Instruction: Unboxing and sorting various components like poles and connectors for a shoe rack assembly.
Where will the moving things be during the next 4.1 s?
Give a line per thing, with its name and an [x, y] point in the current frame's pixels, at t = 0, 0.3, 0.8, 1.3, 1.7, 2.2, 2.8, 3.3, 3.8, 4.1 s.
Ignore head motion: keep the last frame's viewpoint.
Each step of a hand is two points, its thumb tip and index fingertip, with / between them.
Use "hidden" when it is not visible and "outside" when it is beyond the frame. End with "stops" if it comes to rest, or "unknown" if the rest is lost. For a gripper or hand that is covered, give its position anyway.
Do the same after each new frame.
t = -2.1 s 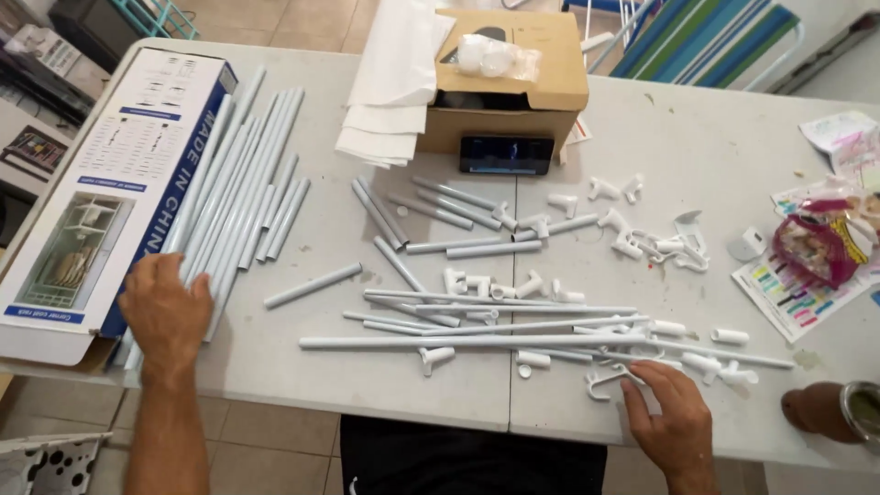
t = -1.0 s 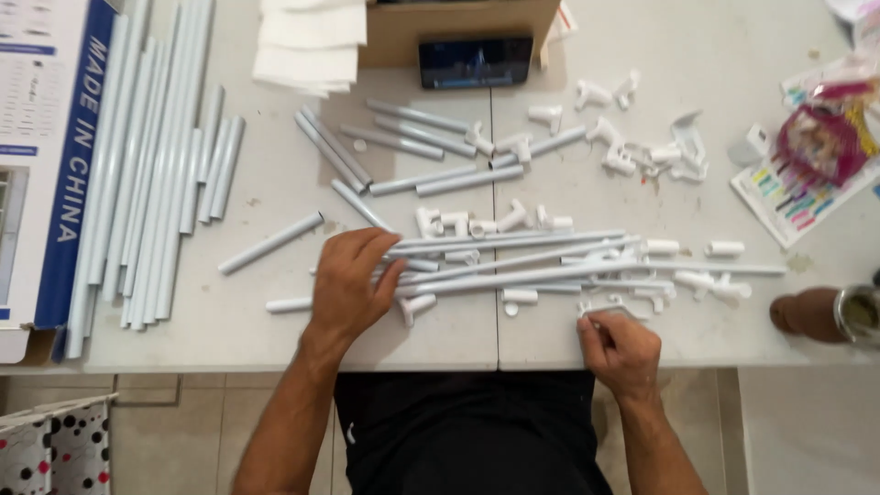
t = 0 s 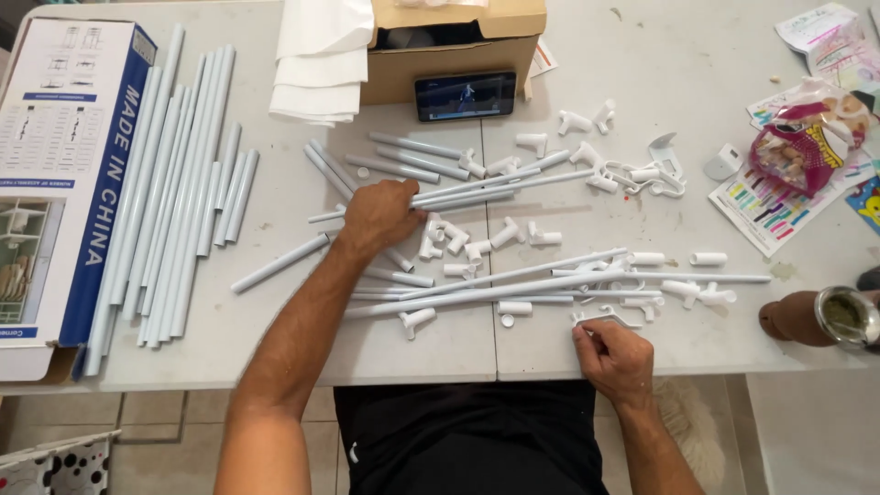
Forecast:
bunch of thin rod and short white tubes: [451, 197] [448, 199] [427, 216] [134, 185] [163, 179] hidden hidden hidden hidden hidden
bunch of long white poles: [467, 290] [467, 290] [467, 290] [467, 290] [467, 290] [456, 293] [473, 275] [120, 182] [156, 169] [172, 171]
left hand: [421, 213]/[410, 199] [423, 217]/[418, 199] [396, 222]/[396, 211] [116, 244]/[111, 252] [185, 227]/[154, 211] [400, 307]/[419, 287] [389, 288]/[396, 289] [144, 249]/[148, 245] [152, 249]/[135, 238] [192, 245]/[171, 229]
right hand: [576, 326]/[582, 326] [576, 325]/[581, 326] [575, 323]/[582, 324] [576, 328]/[580, 325] [575, 328]/[579, 329] [570, 326]/[576, 326] [574, 326]/[577, 329] [575, 327]/[579, 327] [575, 328]/[580, 326] [619, 275]/[625, 271]

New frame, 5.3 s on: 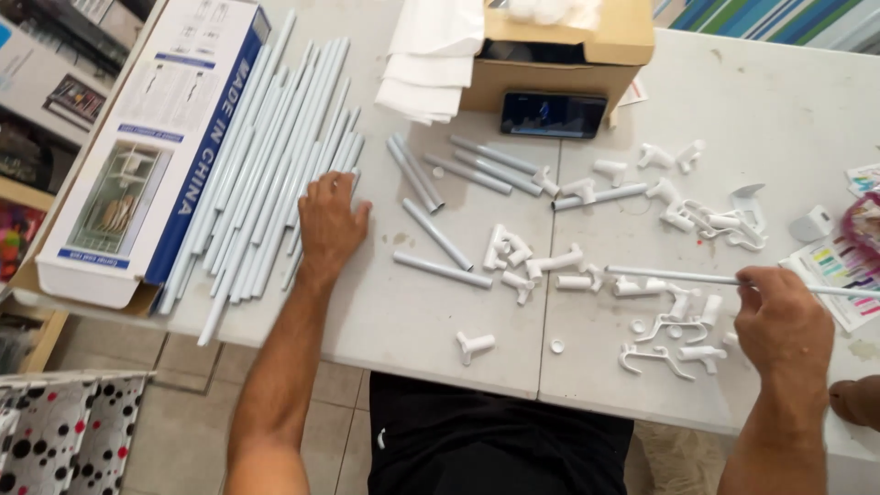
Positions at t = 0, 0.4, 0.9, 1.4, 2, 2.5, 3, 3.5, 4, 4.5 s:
thin white rod: [743, 282] [659, 275] [231, 170] hidden hidden hidden hidden hidden hidden hidden
bunch of short white tubes: [463, 168] [463, 168] [463, 168] [463, 168] [455, 164] [486, 165] [433, 237] [363, 188] [234, 180] [239, 206]
short white tube: [443, 269] [443, 269] [443, 269] [443, 269] [443, 269] [443, 269] [443, 298] [431, 302] [434, 299] [437, 291]
left hand: [370, 206]/[356, 179] [515, 320]/[518, 307] [213, 241]/[208, 221] [394, 191]/[422, 178] [458, 168]/[467, 173] [480, 171]/[492, 168] [439, 239]/[450, 233] [366, 203]/[369, 187] [311, 180]/[294, 153] [350, 220]/[351, 204]
right hand: [745, 286]/[739, 275] [603, 299]/[599, 295] [621, 342]/[627, 332] [600, 365]/[606, 364] [603, 361]/[606, 364] [534, 376]/[538, 372] [457, 352]/[455, 348] [457, 354]/[456, 350] [455, 356]/[455, 345] [453, 356]/[454, 335]

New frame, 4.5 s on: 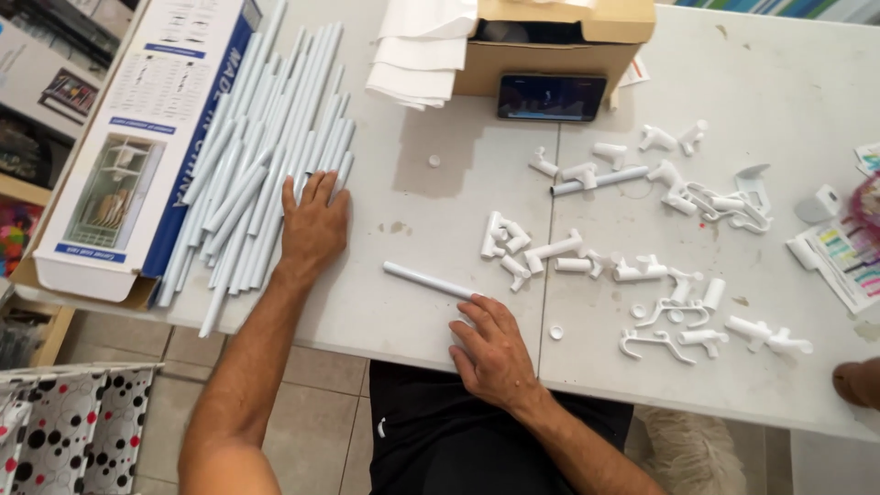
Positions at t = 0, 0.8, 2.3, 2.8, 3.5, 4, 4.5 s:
printed paper receipt: hidden hidden [295, 27] [295, 27] [295, 27] outside outside
short white tube: [433, 282] [429, 268] [438, 262] [435, 261] [452, 266] stops
white three-way plastic connector: hidden hidden hidden [522, 309] [527, 310] [536, 323] [522, 305]
left hand: [345, 212]/[346, 196] [439, 276]/[444, 268] [453, 284]/[453, 282] [454, 279]/[455, 279] [279, 21]/[283, 21] [250, 4]/outside outside
right hand: [451, 347]/[452, 325] [479, 332]/[482, 329] [512, 324]/[517, 308] [529, 316]/[521, 305] [525, 319]/[528, 307] [535, 328]/[539, 319] [524, 321]/[525, 307]

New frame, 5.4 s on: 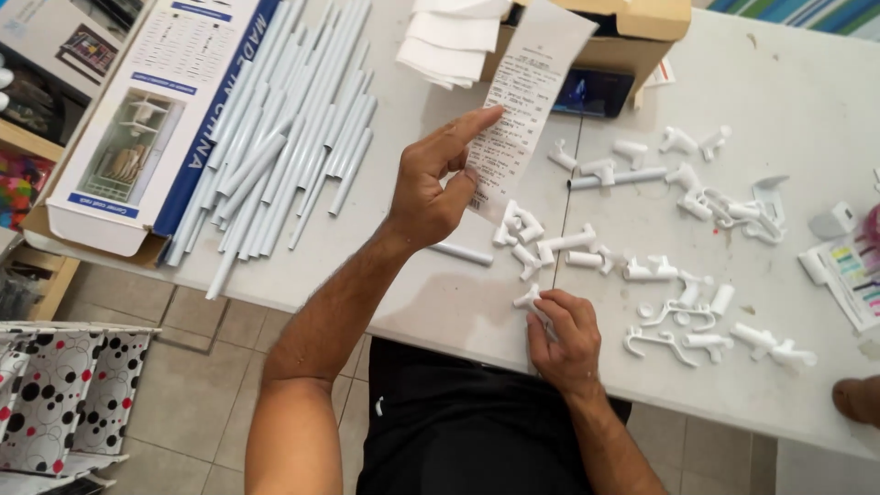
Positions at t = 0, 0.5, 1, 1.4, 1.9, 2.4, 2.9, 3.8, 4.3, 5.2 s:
printed paper receipt: [525, 104] [523, 125] [532, 125] [534, 126] [534, 122] [533, 126] [534, 115] [530, 116] stops
left hand: [466, 172]/[497, 113] [473, 189]/[496, 131] [480, 193]/[503, 135] [482, 190]/[504, 132] [481, 189]/[503, 130] [482, 188]/[503, 127] [480, 186]/[503, 124] [480, 189]/[498, 127] stops

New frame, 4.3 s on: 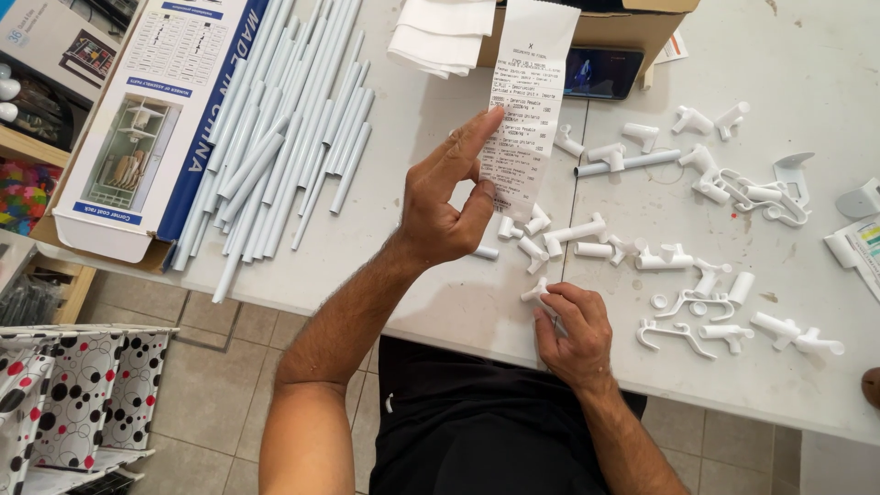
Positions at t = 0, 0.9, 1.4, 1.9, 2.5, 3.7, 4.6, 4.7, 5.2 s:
right hand: [539, 307]/[542, 295] [539, 306]/[543, 296] [539, 306]/[542, 296] [555, 335]/[563, 344] [549, 334]/[551, 343] [560, 330]/[559, 341] stops

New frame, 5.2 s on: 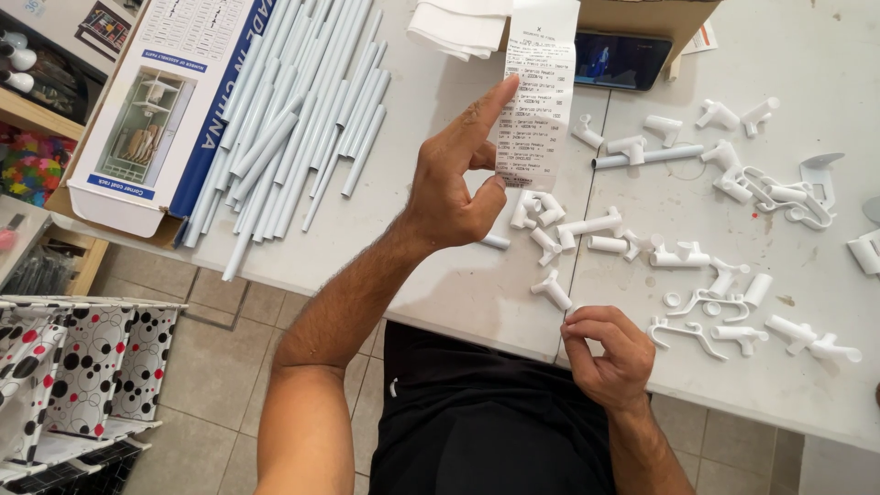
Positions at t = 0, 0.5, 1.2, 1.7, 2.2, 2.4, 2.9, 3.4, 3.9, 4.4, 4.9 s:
printed paper receipt: [536, 88] [526, 140] [456, 173] [472, 177] [472, 180] [472, 182] [472, 183] [472, 183] [472, 184] [471, 199] [471, 187]
left hand: [490, 184]/[507, 87] [504, 180]/[502, 137] [454, 185]/[462, 187] [455, 201]/[472, 203] [456, 203]/[471, 205] [455, 204]/[470, 207] [457, 203]/[471, 206] [457, 202]/[471, 206] [466, 201]/[474, 210] stops
right hand: [571, 320]/[570, 331] [576, 304]/[576, 313] [593, 296]/[583, 300] [595, 293]/[585, 298] [594, 294]/[584, 298] [595, 294]/[584, 298] [593, 294]/[583, 297] [593, 293]/[582, 296] [584, 293]/[579, 299] stops

